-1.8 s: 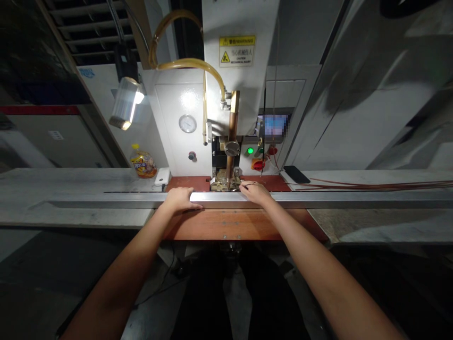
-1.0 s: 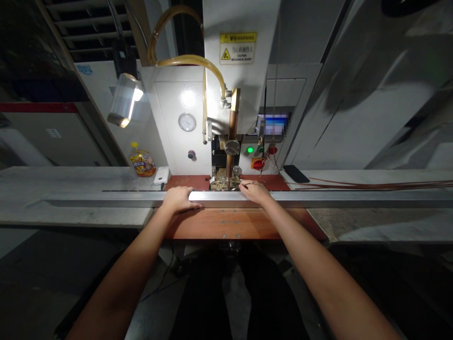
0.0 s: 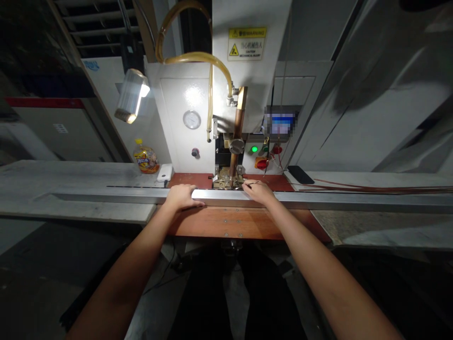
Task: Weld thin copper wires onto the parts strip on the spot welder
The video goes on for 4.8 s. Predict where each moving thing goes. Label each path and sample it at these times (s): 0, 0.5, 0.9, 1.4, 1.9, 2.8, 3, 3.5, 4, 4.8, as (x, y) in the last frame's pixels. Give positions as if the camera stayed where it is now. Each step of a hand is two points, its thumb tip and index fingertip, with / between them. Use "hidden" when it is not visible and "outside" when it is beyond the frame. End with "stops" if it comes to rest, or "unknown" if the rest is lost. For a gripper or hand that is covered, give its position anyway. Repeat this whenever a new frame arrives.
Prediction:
thin copper wire with black sleeve: (248, 186) (249, 187) (249, 187) (249, 188) (251, 190) (252, 190) (253, 190) (254, 190) (255, 191) (257, 192)
right hand: (244, 185)/(243, 188) (244, 185)/(244, 189) (244, 185)/(243, 189) (245, 186)/(243, 189) (246, 188)/(245, 192) (247, 188)/(246, 192) (248, 189)/(247, 192) (249, 188)/(249, 193) (251, 188)/(251, 194) (254, 189)/(253, 194)

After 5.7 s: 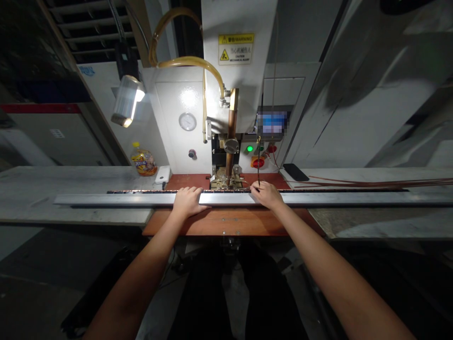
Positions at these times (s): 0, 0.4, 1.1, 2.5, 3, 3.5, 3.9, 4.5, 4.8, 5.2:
thin copper wire with black sleeve: (256, 189) (257, 188) (256, 187) (256, 184) (256, 183) (256, 183) (254, 181) (246, 183) stops
right hand: (252, 187)/(253, 192) (253, 187)/(254, 192) (252, 186)/(252, 190) (251, 184)/(251, 189) (251, 183)/(250, 188) (251, 182)/(250, 187) (249, 180)/(248, 186) (241, 183)/(240, 187) stops

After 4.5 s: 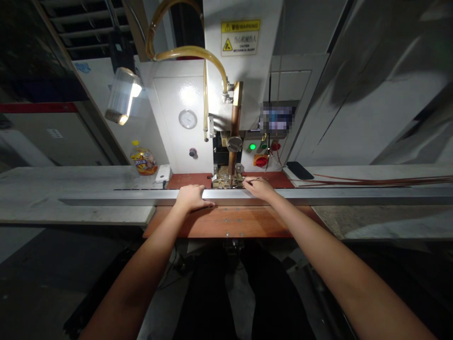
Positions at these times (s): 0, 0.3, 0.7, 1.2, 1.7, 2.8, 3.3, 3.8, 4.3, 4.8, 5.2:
left hand: (215, 205)/(203, 195) (215, 205)/(202, 194) (213, 207)/(206, 186) (208, 209)/(201, 190) (205, 207)/(198, 193) (207, 205)/(195, 194) (207, 205)/(195, 194) (208, 205)/(196, 196) (207, 205)/(195, 196) stops

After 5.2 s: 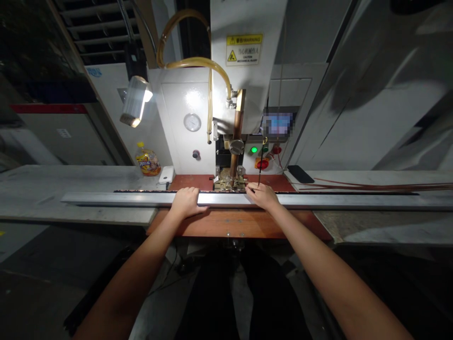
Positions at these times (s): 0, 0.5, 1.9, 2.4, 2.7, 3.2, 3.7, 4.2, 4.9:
thin copper wire with black sleeve: (252, 190) (252, 190) (255, 190) (258, 190) (258, 191) (260, 190) stops
left hand: (207, 207)/(198, 196) (208, 208)/(199, 196) (211, 208)/(202, 196) (213, 208)/(204, 197) (215, 208)/(204, 197) (217, 208)/(206, 197) stops
right hand: (247, 188)/(246, 192) (248, 188)/(246, 191) (251, 189)/(250, 192) (253, 188)/(253, 193) (254, 188)/(254, 193) stops

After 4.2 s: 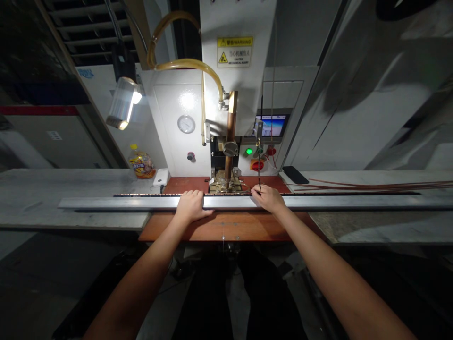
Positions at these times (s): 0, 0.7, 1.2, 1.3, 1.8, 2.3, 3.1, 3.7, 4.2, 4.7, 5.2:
thin copper wire with black sleeve: (257, 192) (256, 189) (256, 188) (256, 188) (256, 187) (258, 184) (245, 187) stops
left hand: (213, 210)/(202, 199) (214, 209)/(202, 199) (214, 208)/(202, 199) (214, 208)/(202, 199) (215, 207)/(203, 197) (215, 207)/(202, 197) (215, 207)/(202, 198) (211, 208)/(205, 192) (202, 208)/(194, 193) (203, 208)/(192, 198) (203, 207)/(192, 198)
right hand: (253, 190)/(253, 195) (252, 189)/(251, 193) (252, 188)/(250, 192) (252, 187)/(250, 192) (252, 186)/(251, 191) (252, 183)/(250, 189) (240, 186)/(238, 189) stops

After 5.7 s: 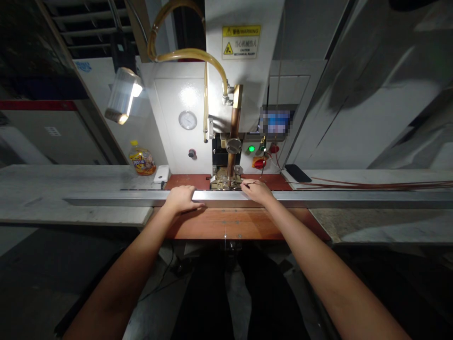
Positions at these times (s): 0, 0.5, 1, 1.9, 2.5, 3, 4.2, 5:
thin copper wire with black sleeve: (247, 185) (247, 186) (247, 187) (249, 189) (249, 190) (250, 190) (254, 190) (257, 190)
right hand: (242, 185)/(241, 188) (242, 185)/(241, 188) (242, 186)/(242, 189) (244, 188)/(243, 192) (245, 189)/(244, 192) (246, 189)/(245, 192) (249, 189)/(248, 193) (252, 189)/(251, 194)

